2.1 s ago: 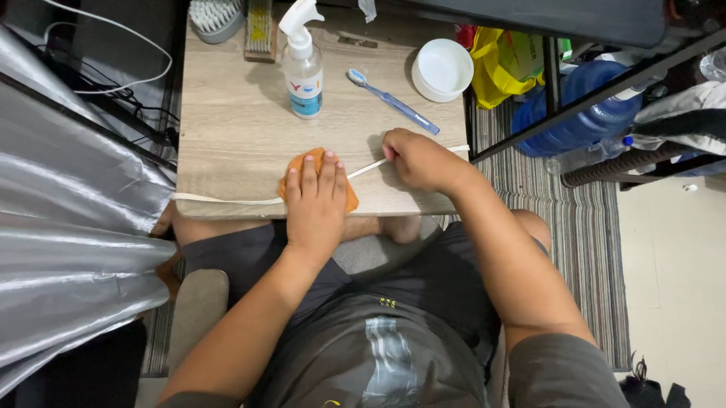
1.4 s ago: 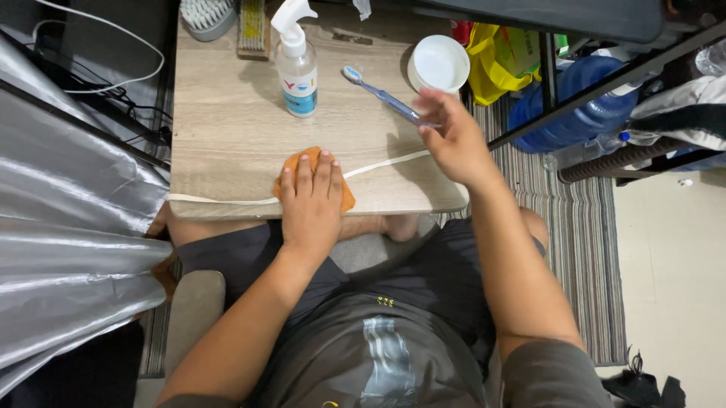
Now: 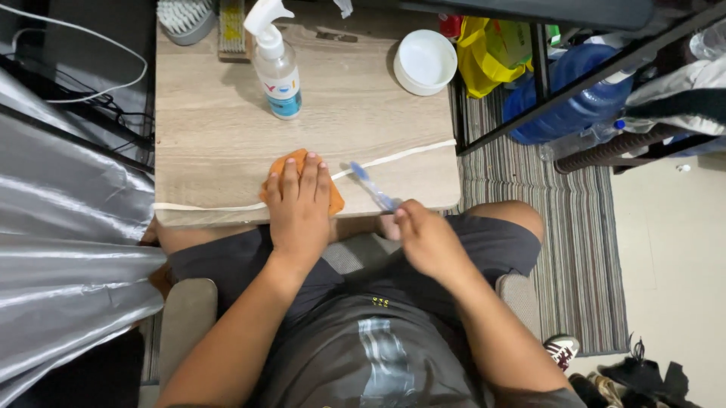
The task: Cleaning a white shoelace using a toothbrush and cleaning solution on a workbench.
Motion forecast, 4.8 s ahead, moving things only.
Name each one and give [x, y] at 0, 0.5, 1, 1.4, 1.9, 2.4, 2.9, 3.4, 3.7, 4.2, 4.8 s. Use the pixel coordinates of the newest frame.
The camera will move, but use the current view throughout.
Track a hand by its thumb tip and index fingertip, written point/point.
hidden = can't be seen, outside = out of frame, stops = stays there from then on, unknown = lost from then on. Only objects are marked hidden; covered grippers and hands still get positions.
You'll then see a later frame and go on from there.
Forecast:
blue toothbrush: [375, 190] [420, 173] [397, 183] [423, 172] [402, 166] [399, 166] [377, 188] [356, 191] [394, 170] [374, 182] [387, 179]
right hand: [400, 212]/[395, 218] [436, 192]/[441, 201] [415, 205]/[422, 212] [441, 192]/[450, 204] [424, 190]/[427, 198] [416, 188]/[426, 199] [399, 209]/[403, 214] [380, 205]/[388, 218] [411, 186]/[423, 201] [394, 202]/[405, 215] [404, 198]/[416, 209]

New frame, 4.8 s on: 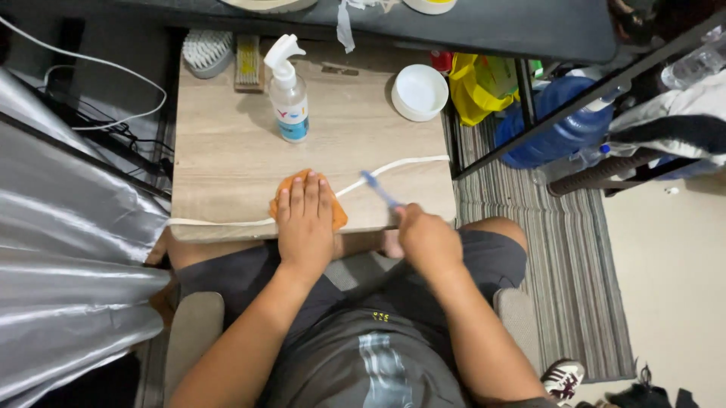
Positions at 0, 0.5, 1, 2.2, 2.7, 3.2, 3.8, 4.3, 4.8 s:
blue toothbrush: [386, 197] [365, 207] [358, 217] [359, 213] [388, 194] [393, 190] [400, 184] [375, 198] [356, 210]
left hand: [324, 216]/[323, 182] [326, 220]/[325, 182] [323, 218]/[324, 182] [324, 214]/[324, 181] [328, 216]/[341, 188] [325, 208]/[328, 206] [325, 204]/[326, 197] [329, 223]/[328, 188] [324, 213]/[326, 188]
right hand: [401, 214]/[413, 225] [383, 224]/[396, 236] [377, 230]/[389, 243] [380, 223]/[387, 238] [405, 208]/[413, 223] [407, 204]/[417, 218] [416, 200]/[426, 213] [393, 211]/[403, 222] [374, 223]/[387, 235]

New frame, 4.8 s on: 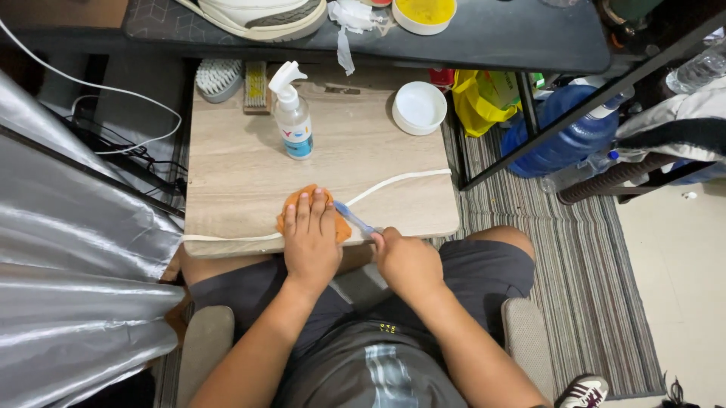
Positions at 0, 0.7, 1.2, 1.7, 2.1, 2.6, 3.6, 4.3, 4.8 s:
blue toothbrush: [360, 223] [361, 225] [375, 216] [390, 205] [375, 217] [374, 218] [383, 209] [383, 211] [363, 221]
right hand: [377, 235]/[391, 247] [380, 234]/[389, 249] [393, 227]/[399, 241] [405, 219]/[416, 232] [390, 227]/[400, 241] [392, 227]/[400, 240] [398, 233]/[409, 232] [399, 235]/[408, 238] [375, 238]/[388, 244]

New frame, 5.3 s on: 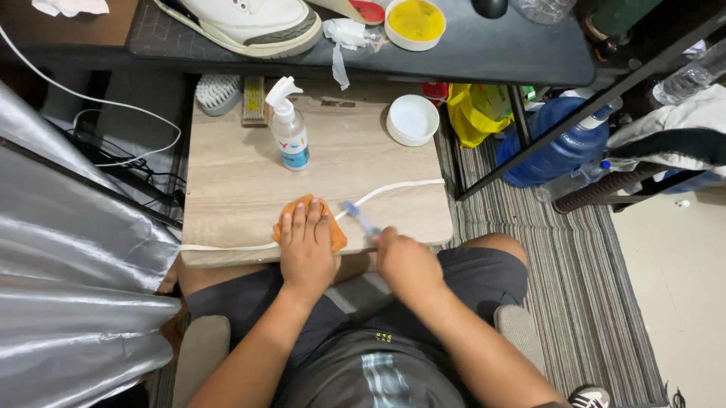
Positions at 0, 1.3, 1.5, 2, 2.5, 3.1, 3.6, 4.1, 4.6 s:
blue toothbrush: [369, 226] [368, 223] [364, 223] [374, 220] [360, 229] [383, 213] [388, 211] [363, 227] [391, 209]
right hand: [380, 244]/[391, 249] [382, 246]/[381, 227] [385, 249]/[379, 236] [389, 245]/[387, 241] [378, 255]/[376, 247] [400, 236]/[396, 226] [402, 236]/[401, 227] [380, 252]/[381, 248] [405, 233]/[404, 228]

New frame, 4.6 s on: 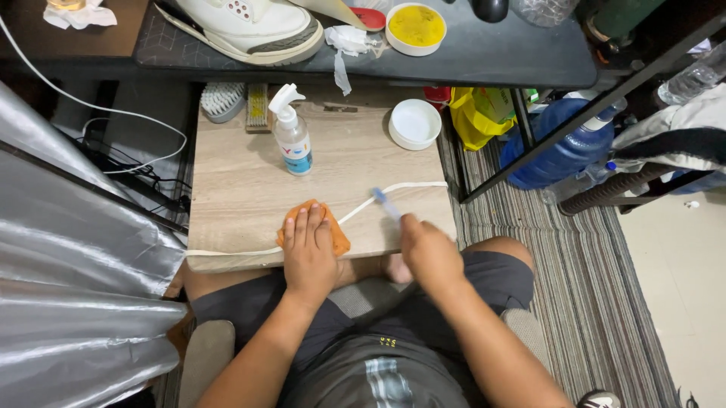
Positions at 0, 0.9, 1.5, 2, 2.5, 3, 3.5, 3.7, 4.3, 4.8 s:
blue toothbrush: [394, 212] [361, 239] [402, 207] [379, 220] [357, 239] [392, 210] [384, 221] [408, 205] [386, 219] [373, 228]
right hand: [408, 236]/[407, 231] [376, 262]/[379, 260] [414, 227]/[414, 223] [391, 242]/[394, 238] [374, 262]/[377, 262] [404, 235]/[407, 231] [396, 247]/[403, 245] [419, 225]/[423, 224] [400, 239]/[401, 237] [389, 248]/[391, 250]

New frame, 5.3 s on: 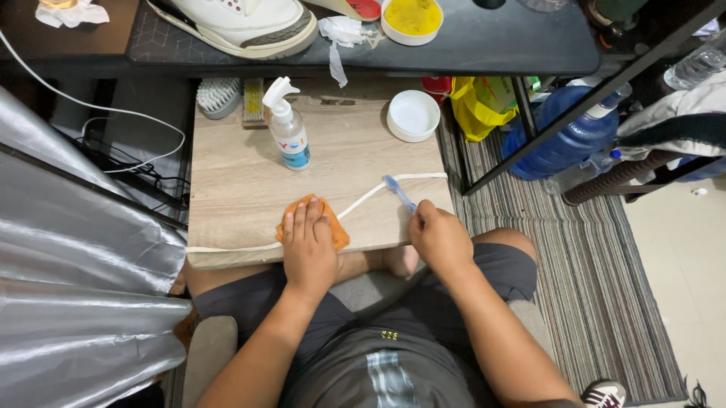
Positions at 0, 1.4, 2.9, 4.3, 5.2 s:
blue toothbrush: [405, 199] [395, 207] [367, 226] [362, 237] [389, 211]
right hand: [417, 218]/[424, 221] [406, 227]/[415, 227] [381, 235]/[394, 245] [377, 246]/[386, 256] [397, 223]/[413, 232]

